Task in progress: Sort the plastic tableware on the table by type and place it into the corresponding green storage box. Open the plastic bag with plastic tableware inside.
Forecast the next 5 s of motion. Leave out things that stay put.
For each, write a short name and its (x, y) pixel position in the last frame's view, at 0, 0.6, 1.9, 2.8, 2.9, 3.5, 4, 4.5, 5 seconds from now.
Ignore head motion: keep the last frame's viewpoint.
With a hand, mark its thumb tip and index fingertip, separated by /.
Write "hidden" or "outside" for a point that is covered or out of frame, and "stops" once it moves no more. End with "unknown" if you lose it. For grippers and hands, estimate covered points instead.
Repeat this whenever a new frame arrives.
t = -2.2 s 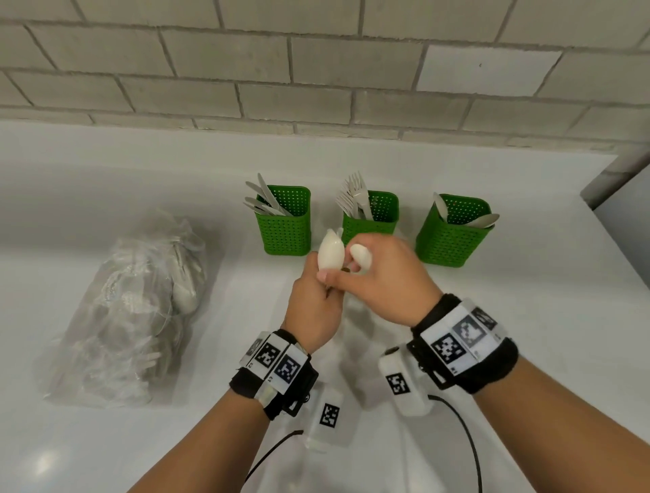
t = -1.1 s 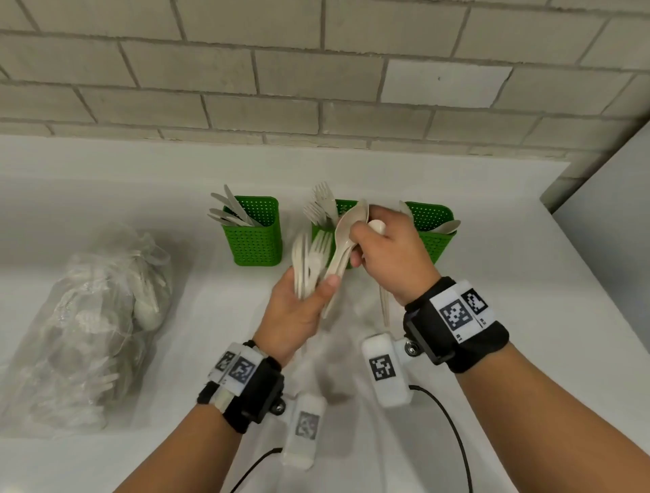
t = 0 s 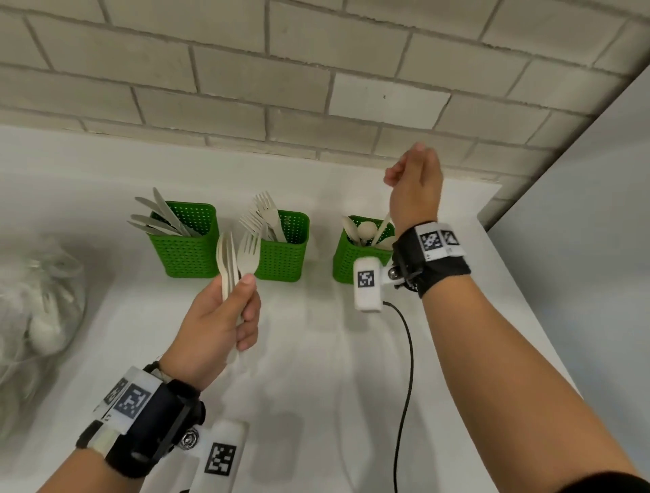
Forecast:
small bunch of mixed plastic cutlery: (236, 276) (250, 279) (187, 288) hidden hidden hidden hidden hidden hidden
white plastic fork: (248, 264) (270, 258) (287, 225) hidden hidden hidden hidden hidden hidden
pair of white plastic knives: hidden hidden (203, 280) (190, 195) (198, 157) (197, 231) (197, 231) (197, 231) hidden
nested white plastic spoons: hidden hidden (176, 265) (112, 284) (105, 283) (193, 280) (400, 197) (364, 227) hidden
left hand: (251, 275)/(242, 298) (268, 275)/(285, 283) (200, 276)/(224, 282) (120, 289)/(157, 311) (113, 290)/(148, 313) (189, 282)/(225, 306) (268, 290)/(278, 285) (243, 297)/(251, 285) outside
right hand: (417, 151)/(401, 165) (264, 255)/(277, 275) (294, 198)/(291, 203) (197, 161)/(190, 163) (206, 125)/(199, 127) (189, 260)/(196, 259) (427, 168)/(417, 172) (385, 224)/(375, 217) (168, 287)/(171, 267)

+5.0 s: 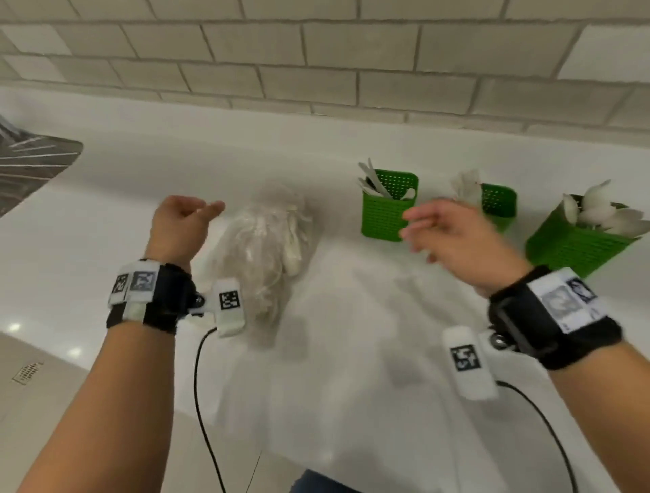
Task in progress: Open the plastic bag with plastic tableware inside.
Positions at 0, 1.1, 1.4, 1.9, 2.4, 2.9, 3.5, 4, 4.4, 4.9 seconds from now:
clear plastic bag of cutlery: (262, 259) (415, 313) (434, 342) (484, 395) (538, 354) (596, 399) (611, 390) (572, 382) (531, 346) (545, 342)
left hand: (224, 200)/(207, 204) (410, 271)/(418, 276) (424, 282)/(432, 305) (541, 258)/(525, 209) (609, 165)/(643, 78) outside/(648, 132) (578, 188)/(565, 163) (505, 188)/(553, 208) (434, 185)/(472, 187) (459, 181)/(549, 151)
right hand: (401, 234)/(401, 219) (418, 330)/(450, 275) (445, 352)/(470, 317) (446, 347)/(452, 274) (570, 229)/(569, 191) (647, 211)/(607, 264) outside outside outside outside

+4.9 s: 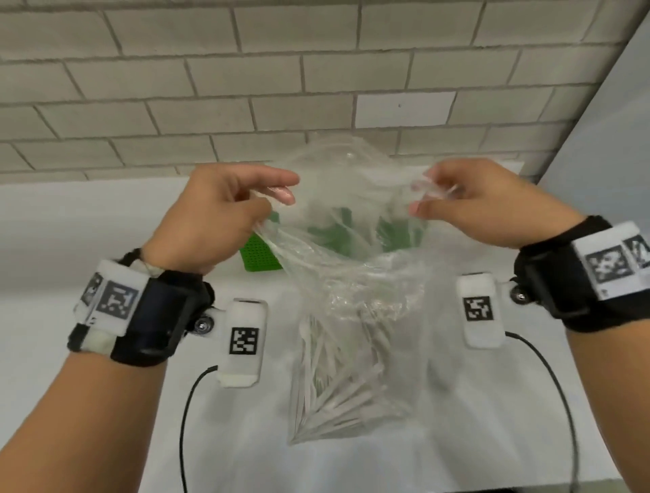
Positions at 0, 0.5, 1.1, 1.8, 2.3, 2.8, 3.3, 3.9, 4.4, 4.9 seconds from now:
clear plastic bag of cutlery: (353, 305) (365, 294) (341, 271) (337, 288) (346, 306) (348, 309) (349, 326) (354, 305) (349, 277) (357, 323)
left hand: (263, 208)/(301, 180) (353, 266)/(316, 282) (223, 210)/(242, 173) (268, 242)/(271, 178) (275, 215)/(256, 233) (281, 197)/(280, 235) (338, 258)/(298, 277) (331, 321)/(334, 293) (283, 234)/(273, 239) (325, 299)/(295, 299)
right hand: (403, 205)/(409, 193) (427, 113)/(412, 112) (438, 193)/(436, 191) (418, 208)/(407, 217) (450, 253)/(438, 243) (404, 264)/(434, 262) (393, 230)/(406, 257) (413, 210)/(433, 206) (422, 199)/(446, 227) (425, 284)/(386, 288)

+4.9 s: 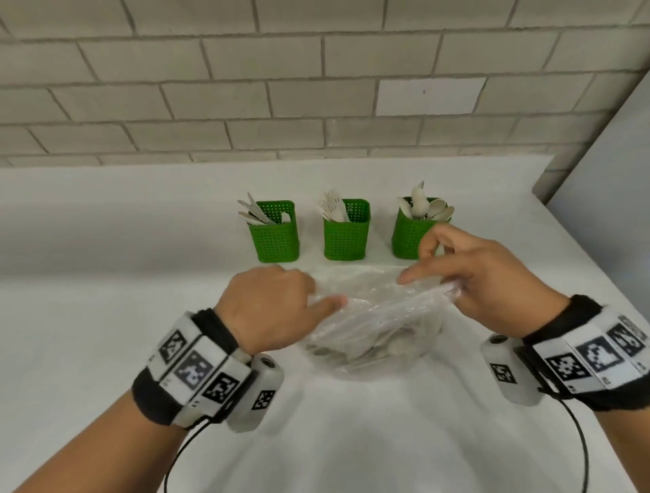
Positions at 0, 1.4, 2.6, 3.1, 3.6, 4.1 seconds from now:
clear plastic bag of cutlery: (378, 323) (376, 300) (381, 334) (384, 310) (381, 318) (377, 312)
left hand: (346, 298)/(313, 295) (358, 286)/(319, 279) (352, 327)/(343, 299) (309, 294)/(327, 266) (316, 281)/(313, 287) (324, 278)/(312, 279)
right hand: (451, 285)/(411, 289) (416, 245)/(412, 239) (418, 322)/(413, 297) (410, 297)/(444, 282) (455, 285)/(446, 289) (437, 290)/(423, 277)

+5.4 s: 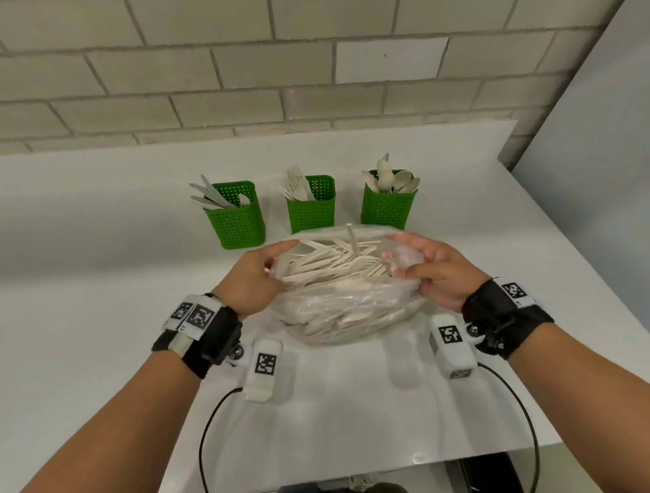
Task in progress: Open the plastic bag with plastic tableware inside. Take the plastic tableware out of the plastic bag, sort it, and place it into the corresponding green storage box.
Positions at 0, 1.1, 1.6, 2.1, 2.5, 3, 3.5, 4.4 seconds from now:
clear plastic bag of cutlery: (343, 287) (291, 309) (214, 304) (201, 322) (189, 322) (184, 322) (192, 318) (185, 320)
left hand: (286, 284)/(298, 242) (261, 264)/(232, 228) (133, 296)/(150, 261) (139, 319)/(142, 282) (123, 295)/(149, 263) (129, 271)/(157, 247) (130, 271)/(142, 235) (117, 288)/(129, 235)
right hand: (394, 281)/(382, 241) (319, 325)/(326, 312) (258, 300)/(266, 279) (225, 303)/(231, 261) (205, 320)/(202, 255) (138, 264)/(177, 277) (180, 302)/(200, 283) (166, 297)/(186, 287)

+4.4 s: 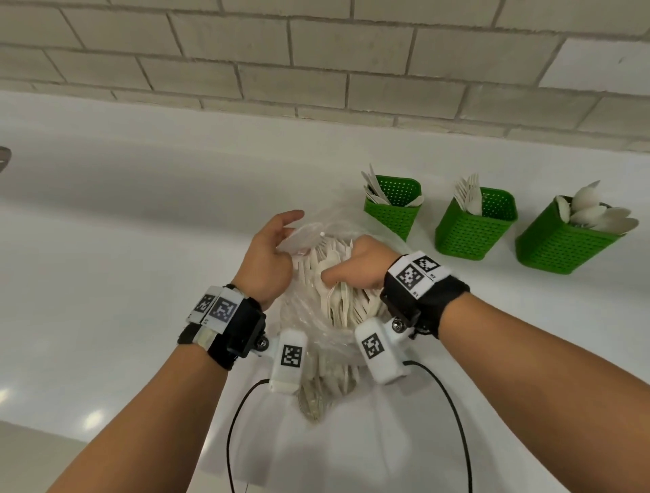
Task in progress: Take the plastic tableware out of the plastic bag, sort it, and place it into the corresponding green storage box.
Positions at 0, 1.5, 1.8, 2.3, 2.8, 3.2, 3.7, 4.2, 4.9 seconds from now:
clear plastic bag of cutlery: (330, 310) (321, 327) (316, 327) (317, 316) stops
large bunch of mixed plastic cutlery: (340, 285) (359, 269) (345, 268) (359, 231) (390, 216) (397, 203) (545, 231) (509, 276) (484, 272)
left hand: (280, 263)/(303, 213) (267, 248)/(305, 206) (262, 247)/(305, 215) (360, 299)/(313, 195) (328, 291)/(326, 272) (384, 306)/(363, 230) (531, 319)/(487, 267) (475, 339)/(447, 283) (503, 285)/(499, 280)
right hand: (323, 284)/(341, 279) (331, 287)/(328, 268) (322, 278)/(324, 269) (331, 242)/(332, 233) (371, 204)/(366, 206) (382, 179)/(376, 181) (497, 242)/(520, 216) (479, 282)/(485, 267) (486, 287)/(468, 282)

